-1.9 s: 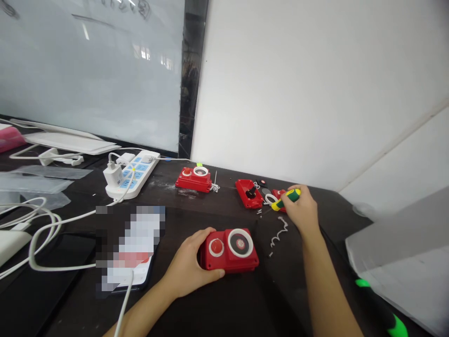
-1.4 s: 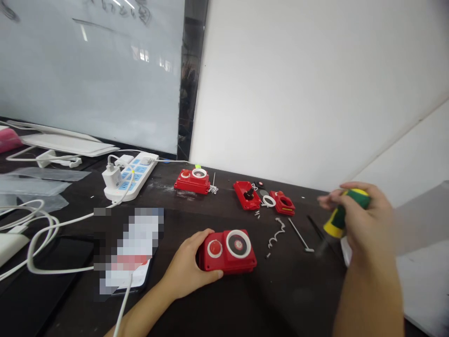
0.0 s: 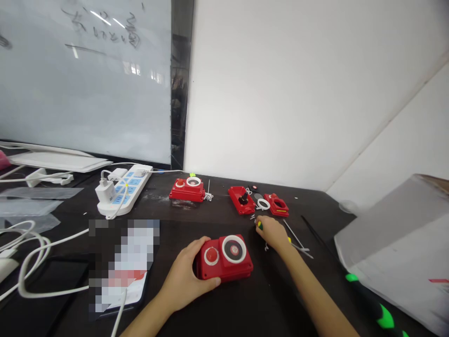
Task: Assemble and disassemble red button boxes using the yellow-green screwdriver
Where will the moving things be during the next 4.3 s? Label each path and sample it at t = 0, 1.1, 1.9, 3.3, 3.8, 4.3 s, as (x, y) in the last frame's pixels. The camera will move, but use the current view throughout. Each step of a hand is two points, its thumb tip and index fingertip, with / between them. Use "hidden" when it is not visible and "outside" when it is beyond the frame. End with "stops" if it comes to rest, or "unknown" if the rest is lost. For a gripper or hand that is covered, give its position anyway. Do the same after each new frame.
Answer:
yellow-green screwdriver: (279, 234) (295, 262) (282, 253) (302, 264) stops
red button box cover with white ring: (224, 256) (225, 255) (220, 251) (201, 280) (209, 272) (217, 241)
left hand: (212, 277)/(208, 239) (216, 279)/(208, 237) (209, 269)/(199, 232) (210, 274)/(197, 237) unknown
right hand: (254, 226)/(256, 221) (268, 247)/(264, 247) (262, 246)/(260, 232) (221, 295)/(218, 272) (228, 292)/(233, 269) (228, 248)/(244, 244)

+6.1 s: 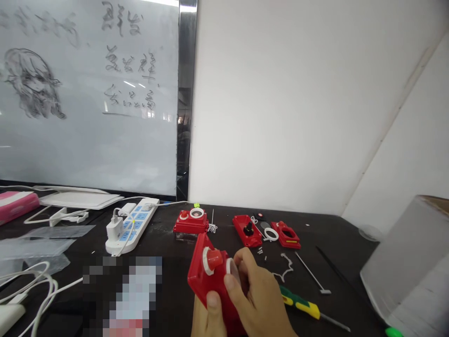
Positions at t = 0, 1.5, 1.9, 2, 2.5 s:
right hand: (224, 271)/(233, 276) (230, 281)/(242, 287) (228, 274)/(239, 283) (225, 275)/(236, 279) (230, 284)/(245, 291)

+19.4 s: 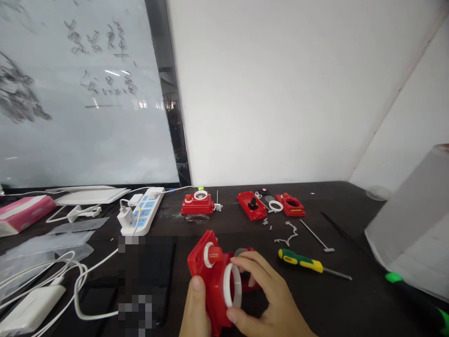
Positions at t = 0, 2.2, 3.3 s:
red button box cover with white ring: (215, 279) (212, 278) (247, 253)
right hand: (234, 312)/(230, 263) (233, 315)/(233, 260) (254, 262)/(246, 233)

